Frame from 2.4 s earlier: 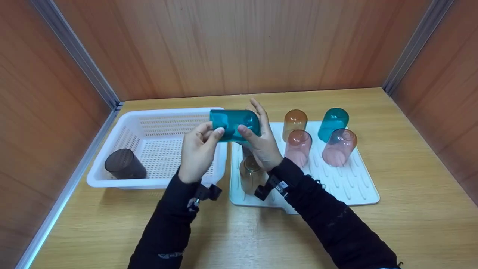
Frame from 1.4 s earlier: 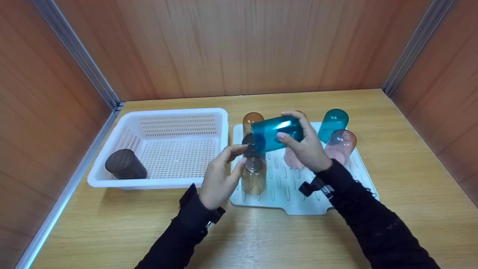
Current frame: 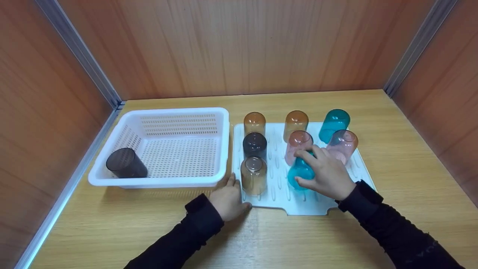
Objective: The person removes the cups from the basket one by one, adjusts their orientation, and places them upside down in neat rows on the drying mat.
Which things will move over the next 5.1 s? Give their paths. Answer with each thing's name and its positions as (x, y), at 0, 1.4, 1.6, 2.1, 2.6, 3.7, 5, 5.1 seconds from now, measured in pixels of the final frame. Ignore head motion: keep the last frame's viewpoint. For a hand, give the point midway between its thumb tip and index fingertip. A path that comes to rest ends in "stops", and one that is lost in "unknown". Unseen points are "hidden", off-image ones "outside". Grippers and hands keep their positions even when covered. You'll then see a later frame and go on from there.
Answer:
dark gray translucent cup: (126, 164) (126, 164) (126, 164) (126, 164) (126, 164) (135, 165) (145, 158) (153, 152)
left hand: (240, 193) (240, 193) (240, 193) (239, 189) (209, 157) (139, 148) (145, 152) (151, 148)
right hand: (291, 167) (283, 169) (282, 168) (268, 151) (232, 143) (219, 149) (214, 151) (214, 150)

